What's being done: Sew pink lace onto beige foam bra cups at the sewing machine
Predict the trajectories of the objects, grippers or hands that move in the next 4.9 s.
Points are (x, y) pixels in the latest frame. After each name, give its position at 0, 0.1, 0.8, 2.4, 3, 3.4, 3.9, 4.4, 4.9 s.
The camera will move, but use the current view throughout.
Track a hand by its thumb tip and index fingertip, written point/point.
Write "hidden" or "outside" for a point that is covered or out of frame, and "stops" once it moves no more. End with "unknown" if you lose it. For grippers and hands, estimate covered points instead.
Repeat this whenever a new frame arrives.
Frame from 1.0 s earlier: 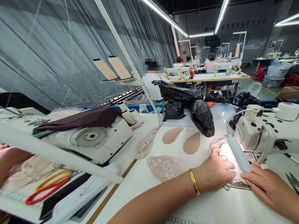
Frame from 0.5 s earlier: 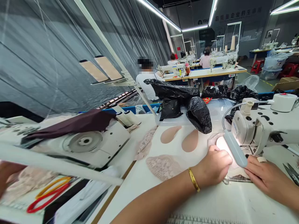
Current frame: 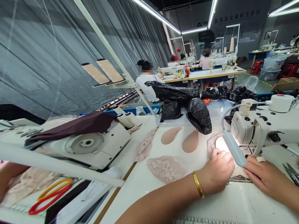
foam bra cup with pink lace: (221, 149) (221, 150) (220, 149) (220, 140) stops
pink lace piece: (165, 169) (165, 169) (165, 169) (192, 191) outside (226, 215) (222, 214) (221, 200) (218, 209)
beige foam bra cup: hidden hidden hidden hidden hidden hidden hidden (176, 132) (177, 146)
left hand: (227, 173)/(228, 174) (228, 184)/(226, 184) (230, 171)/(229, 174) (178, 198)/(181, 194) outside/(214, 198) (217, 213)/(211, 199) (212, 188)/(204, 181) (178, 141)/(175, 137) (196, 161)/(193, 171)
right hand: (246, 170)/(242, 172) (246, 170)/(242, 172) (245, 173)/(238, 174) (227, 199)/(216, 189) (224, 206)/(216, 179) (238, 193)/(232, 177) (236, 175)/(231, 168) (231, 171)/(228, 166) (239, 172)/(230, 169)

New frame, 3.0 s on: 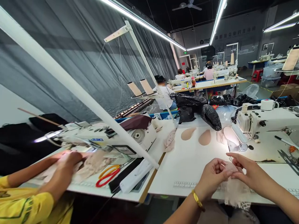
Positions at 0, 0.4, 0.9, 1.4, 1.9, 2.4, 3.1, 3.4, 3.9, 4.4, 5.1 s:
pink lace piece: (235, 185) (234, 178) (232, 182) (230, 178) (229, 179) (233, 187) (225, 150) (224, 148) (223, 148) (224, 147) (230, 147)
beige foam bra cup: hidden hidden hidden (189, 132) (194, 140) stops
beige foam bra cup: hidden hidden hidden hidden (210, 153) (230, 176) (232, 151) (234, 152) (234, 151) (235, 150) (237, 153)
left hand: (233, 173)/(226, 166) (228, 167)/(224, 167) (224, 161)/(218, 160) (193, 137)/(191, 134) (211, 145)/(209, 152) (236, 170)/(235, 164) (230, 158)/(229, 160) (231, 159)/(230, 160) (232, 158)/(232, 159) (232, 157)/(232, 160) (234, 151)/(235, 152)
right hand: (232, 171)/(226, 157) (241, 160)/(237, 156) (240, 154)/(237, 153) (237, 154)/(234, 153) (242, 150)/(236, 152) (239, 162)/(233, 155) (244, 155)/(236, 156) (247, 157)/(239, 159) (247, 159)/(240, 160) (245, 158)/(240, 157) (245, 152)/(247, 157)

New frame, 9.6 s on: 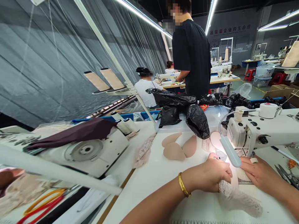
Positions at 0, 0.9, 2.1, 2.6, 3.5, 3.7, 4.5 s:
pink lace piece: (236, 193) (232, 180) (235, 173) (233, 167) (226, 158) stops
beige foam bra cup: (232, 176) (228, 163) (224, 152) (223, 151) (233, 171) (233, 170) (229, 163)
left hand: (223, 187)/(225, 190) (217, 173)/(223, 179) unknown
right hand: (244, 168)/(233, 166) (244, 179)/(234, 180) (249, 167)/(240, 165) (249, 163)/(243, 161) (247, 168)/(236, 165) (247, 167)/(234, 162) (246, 162)/(240, 160)

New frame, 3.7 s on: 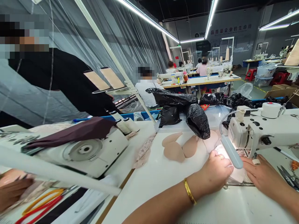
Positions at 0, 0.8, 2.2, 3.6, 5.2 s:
pink lace piece: (227, 158) (227, 157) (229, 164) (222, 160) hidden
beige foam bra cup: (235, 171) (231, 163) (222, 151) (224, 150) hidden
left hand: (223, 172)/(229, 172) (225, 169)/(228, 169) (228, 171)/(226, 174) (232, 168)/(232, 170) (146, 144)/(143, 142)
right hand: (249, 168)/(235, 163) (248, 163)/(242, 160) (246, 171)/(238, 172) (244, 168)/(237, 167) unknown

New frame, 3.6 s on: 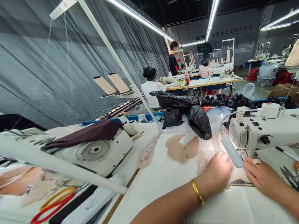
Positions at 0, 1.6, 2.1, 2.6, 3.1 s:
pink lace piece: (148, 152) (146, 151) (105, 204) (207, 219) (214, 221)
black thread snips: (288, 176) hidden hidden hidden (239, 209)
left hand: (234, 168)/(234, 170) (150, 144)/(147, 143) (95, 156)/(98, 152) outside/(228, 180) (228, 223)/(229, 177)

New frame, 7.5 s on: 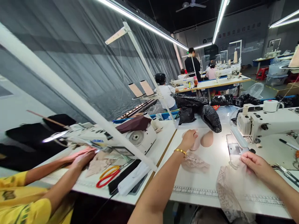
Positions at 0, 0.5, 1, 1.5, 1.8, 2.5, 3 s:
pink lace piece: (234, 189) (234, 199) (216, 143) (209, 152) (209, 152) (211, 151) (212, 147)
beige foam bra cup: (195, 141) (231, 180) (227, 149) (232, 154) (233, 152) (233, 149) (234, 149)
left hand: (201, 133)/(199, 132) (243, 174)/(236, 163) (222, 157)/(223, 159) (233, 162)/(228, 163) (234, 162)/(232, 164) (237, 160)/(235, 163) (239, 155)/(236, 157)

